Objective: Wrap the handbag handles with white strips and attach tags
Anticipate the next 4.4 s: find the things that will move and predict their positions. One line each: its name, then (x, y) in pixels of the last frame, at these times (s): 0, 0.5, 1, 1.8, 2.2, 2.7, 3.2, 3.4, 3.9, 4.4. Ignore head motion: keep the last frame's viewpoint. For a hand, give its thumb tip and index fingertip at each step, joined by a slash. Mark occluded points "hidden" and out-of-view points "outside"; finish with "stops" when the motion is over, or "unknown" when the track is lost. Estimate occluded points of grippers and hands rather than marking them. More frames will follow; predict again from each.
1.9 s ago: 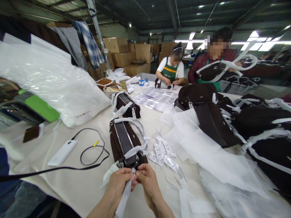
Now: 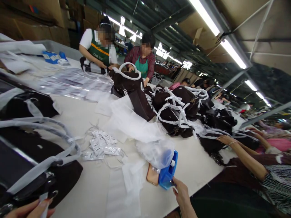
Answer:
dark brown handbag: hidden hidden (5, 179) outside outside outside outside outside outside outside
white wrapping strip: hidden hidden (54, 210) (55, 213) (58, 209) (59, 209) (54, 214) outside outside outside
right hand: (174, 176)/(174, 178) (167, 184)/(166, 190) (79, 187)/(86, 192) (60, 186)/(60, 191) (61, 186)/(60, 191) (61, 189)/(63, 186) (57, 192)/(60, 190) (55, 193)/(60, 190) (50, 195)/(64, 185) (45, 203)/(65, 187)

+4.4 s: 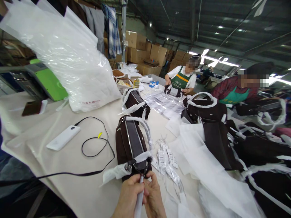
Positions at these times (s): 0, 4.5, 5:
dark brown handbag: (132, 147) (147, 134) (146, 137)
left hand: (145, 185)/(147, 182) (166, 82)/(165, 87) unknown

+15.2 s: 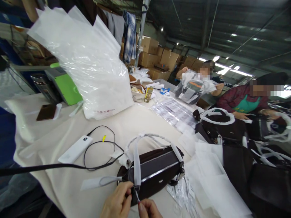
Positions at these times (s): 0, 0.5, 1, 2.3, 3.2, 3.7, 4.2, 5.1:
dark brown handbag: (152, 171) (154, 173) (156, 175) stops
white tag with string: hidden hidden (145, 209) hidden hidden (140, 210) (139, 208) (138, 208)

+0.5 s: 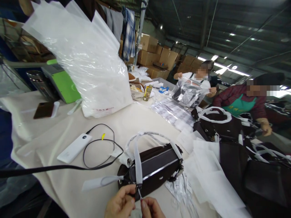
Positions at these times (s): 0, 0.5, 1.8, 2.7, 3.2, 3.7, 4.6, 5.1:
white tag with string: hidden (145, 204) hidden hidden (139, 206) (139, 204) (138, 203) (136, 206)

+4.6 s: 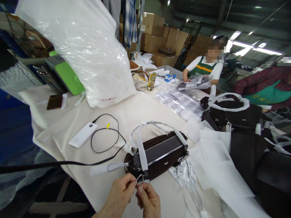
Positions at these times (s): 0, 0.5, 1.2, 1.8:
left hand: (136, 180)/(136, 188) (136, 182)/(136, 191) (133, 179)/(135, 183) (133, 191)/(132, 191)
right hand: (140, 185)/(137, 192) (139, 182)/(137, 186) (140, 184)/(138, 190) (140, 184)/(145, 181)

